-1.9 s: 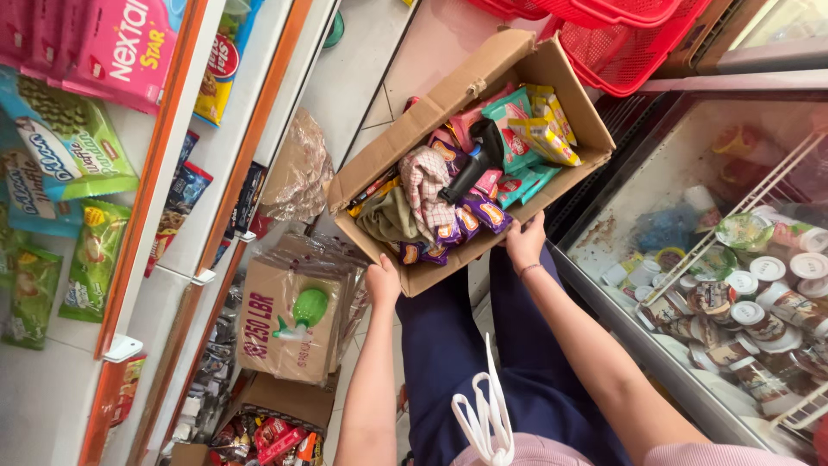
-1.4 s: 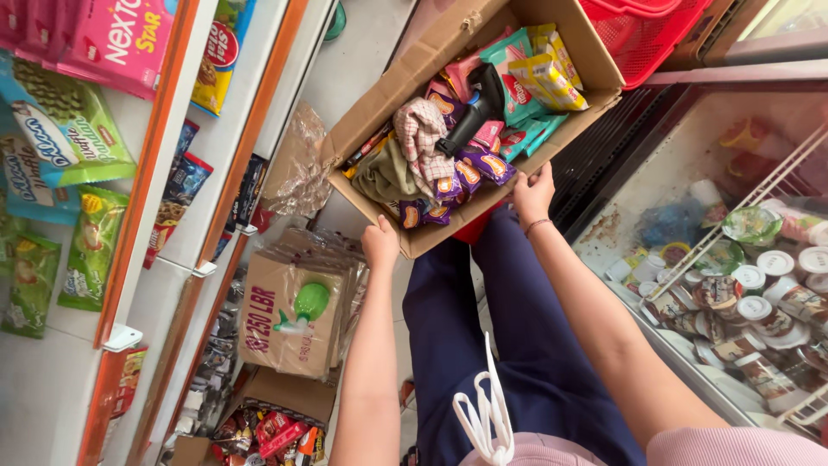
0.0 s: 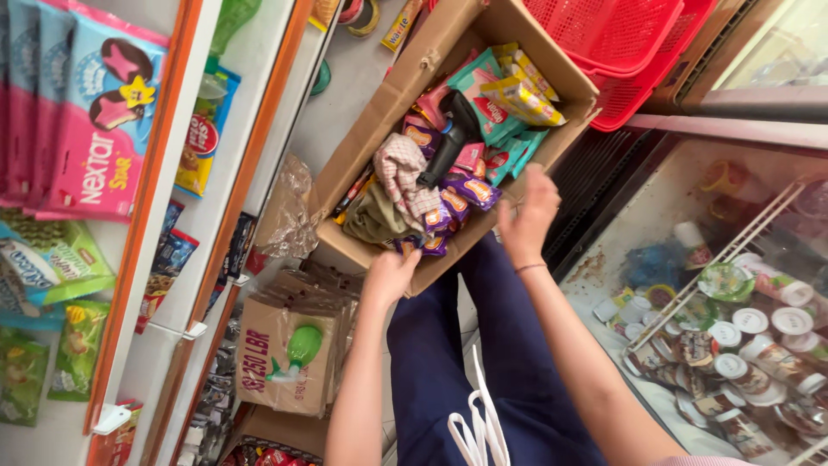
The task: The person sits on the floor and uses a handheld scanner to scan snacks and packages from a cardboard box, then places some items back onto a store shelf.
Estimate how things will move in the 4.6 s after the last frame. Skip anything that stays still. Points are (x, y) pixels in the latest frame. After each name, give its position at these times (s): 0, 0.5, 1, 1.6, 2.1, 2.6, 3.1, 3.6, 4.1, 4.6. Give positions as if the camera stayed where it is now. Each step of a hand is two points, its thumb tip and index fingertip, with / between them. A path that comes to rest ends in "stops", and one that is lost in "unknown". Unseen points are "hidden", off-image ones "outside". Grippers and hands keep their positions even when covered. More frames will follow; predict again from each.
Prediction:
black handheld barcode scanner: (455, 129) (455, 129) (441, 121) (470, 208) outside outside outside outside outside outside
yellow and white Tango wafer pack: (521, 102) (521, 102) (496, 85) (547, 199) (549, 384) (543, 454) outside outside outside outside
left hand: (417, 251)/(402, 270) (444, 155)/(434, 103) (454, 157)/(428, 128) (481, 268)/(485, 205) outside outside outside outside outside outside
right hand: (512, 201)/(547, 168) (449, 203)/(445, 187) (508, 111)/(515, 83) (563, 180)/(552, 148) (621, 405)/(587, 338) (621, 453)/(585, 412) outside outside outside outside

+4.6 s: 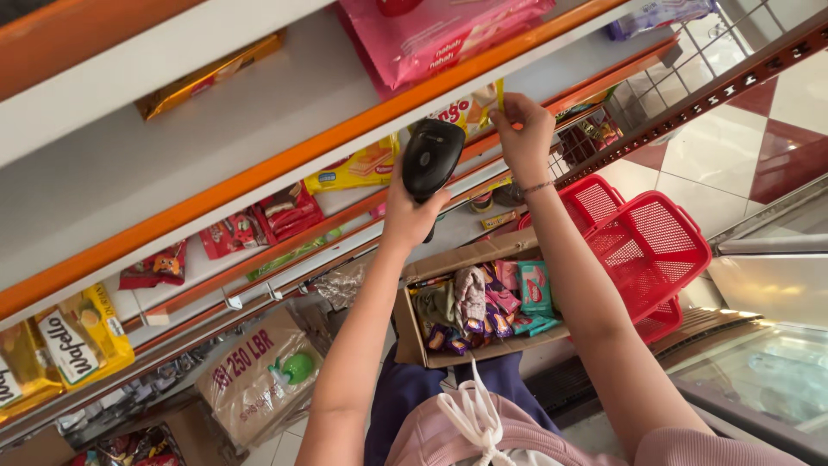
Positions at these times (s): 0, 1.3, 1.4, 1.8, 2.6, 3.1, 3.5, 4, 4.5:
black handheld barcode scanner: (431, 159) (514, 306) (523, 302) (540, 293) (556, 326) (550, 302) (530, 321) (494, 351) (466, 355)
yellow and white Tango wafer pack: (459, 114) (421, 122) stops
teal Nabati wafer pack: (536, 286) (536, 286) (536, 286) (536, 286) (532, 304) (576, 330) (591, 315) (555, 327) (497, 311)
left hand: (445, 192)/(420, 148) (514, 319)/(512, 310) (522, 316)/(519, 308) (537, 304)/(539, 292) (544, 329)/(560, 315) (551, 325)/(560, 301) (529, 340)/(532, 323) (503, 374)/(503, 357) (487, 392)/(484, 349)
right hand: (494, 113)/(499, 98) (571, 314)/(579, 308) (563, 320)/(573, 316) (543, 310)/(550, 311) (571, 311)/(551, 302) (595, 346)/(590, 323) (604, 340)/(606, 313) (561, 351)/(570, 324) (508, 370)/(493, 349)

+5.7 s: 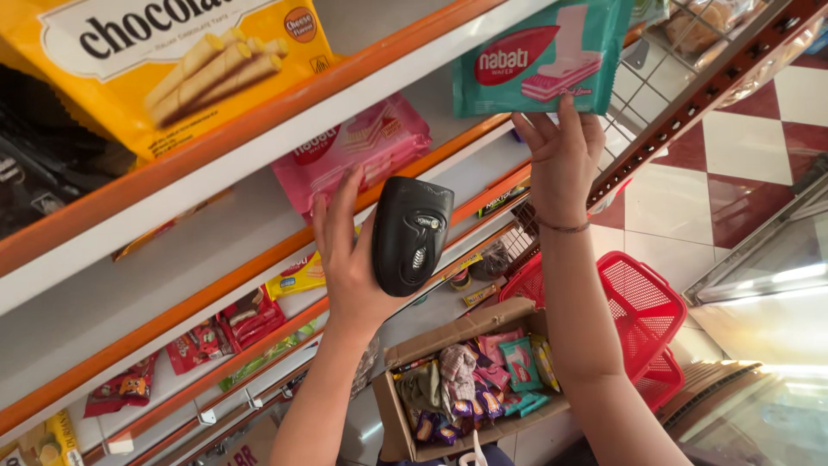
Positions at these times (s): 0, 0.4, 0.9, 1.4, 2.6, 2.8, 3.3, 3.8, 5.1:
black handheld barcode scanner: (410, 236) (403, 233) (411, 234) (459, 317) (465, 350) (466, 348) (518, 391) outside outside
teal Nabati wafer pack: (541, 58) (496, 77) (480, 94) stops
teal Nabati wafer pack: (521, 364) (521, 364) (521, 364) (521, 364) (521, 364) (495, 356) (519, 355) (559, 406) outside
left hand: (430, 242)/(392, 199) (417, 234)/(384, 196) (421, 234)/(390, 198) (459, 302)/(446, 266) (465, 362)/(464, 360) (465, 362)/(464, 358) (510, 399)/(517, 380) outside/(558, 465) outside
right hand: (567, 101)/(558, 89) (535, 91)/(551, 65) (524, 100)/(546, 83) unknown

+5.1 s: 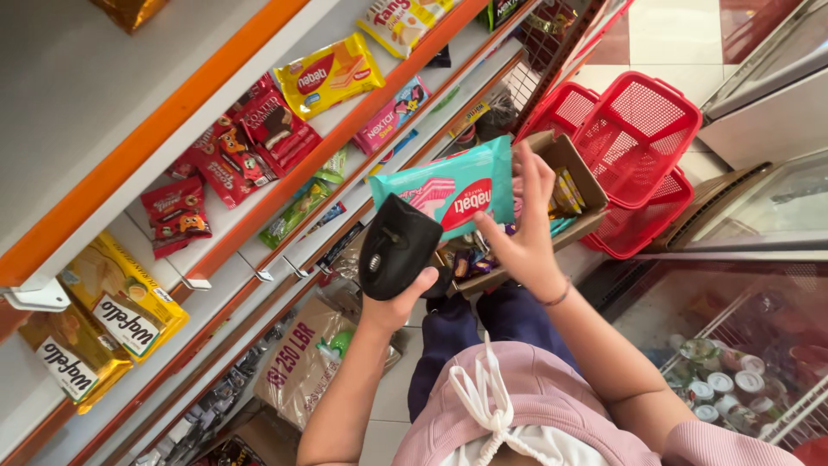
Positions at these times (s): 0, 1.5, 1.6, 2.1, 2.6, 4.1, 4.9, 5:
open cardboard box: (511, 217) (511, 217) (511, 217) (511, 217) (511, 217) (427, 199) (420, 197) (417, 197)
black handheld barcode scanner: (399, 249) (410, 30) (399, 15) (390, 31) (405, 129) (396, 254) (400, 261) (402, 264)
teal Nabati wafer pack: (446, 192) outside outside outside outside hidden hidden hidden
left hand: (434, 271)/(428, 235) (435, 55)/outside (418, 34)/outside (410, 37)/(383, 4) (425, 126)/(407, 114) (408, 256)/(391, 257) (412, 265)/(398, 265) (414, 267)/(400, 268)
right hand: (479, 217)/(505, 159) outside outside outside outside (473, 148)/(474, 118) (462, 129)/(454, 117) (459, 129)/(452, 120)

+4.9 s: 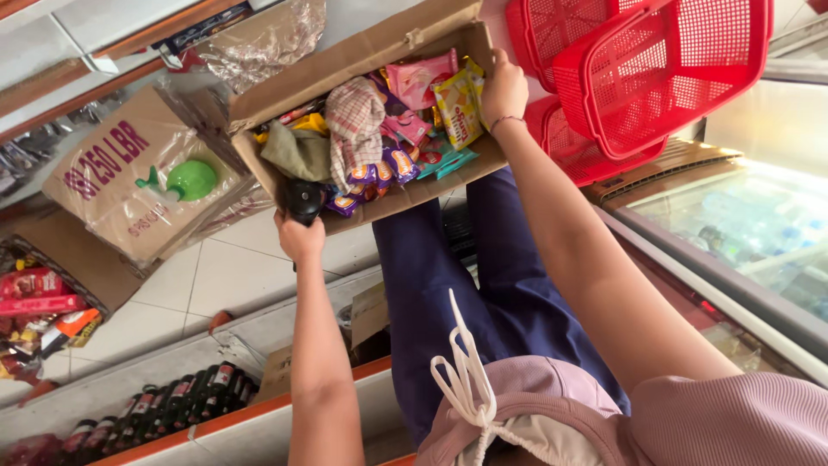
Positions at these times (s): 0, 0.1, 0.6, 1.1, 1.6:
open cardboard box: (375, 127) (371, 124) (335, 139) (332, 159) (336, 158)
black handheld barcode scanner: (301, 203) (303, 208) (309, 237) (328, 244) (342, 233)
left hand: (316, 218)/(296, 205) (317, 222)/(297, 210) (326, 245)/(300, 240) (346, 251)/(316, 250) (361, 241)/(329, 239)
right hand: (494, 76)/(496, 48) (491, 73)/(490, 50) (432, 44)/(421, 23) (387, 32)/(384, 17) (388, 3)/outside

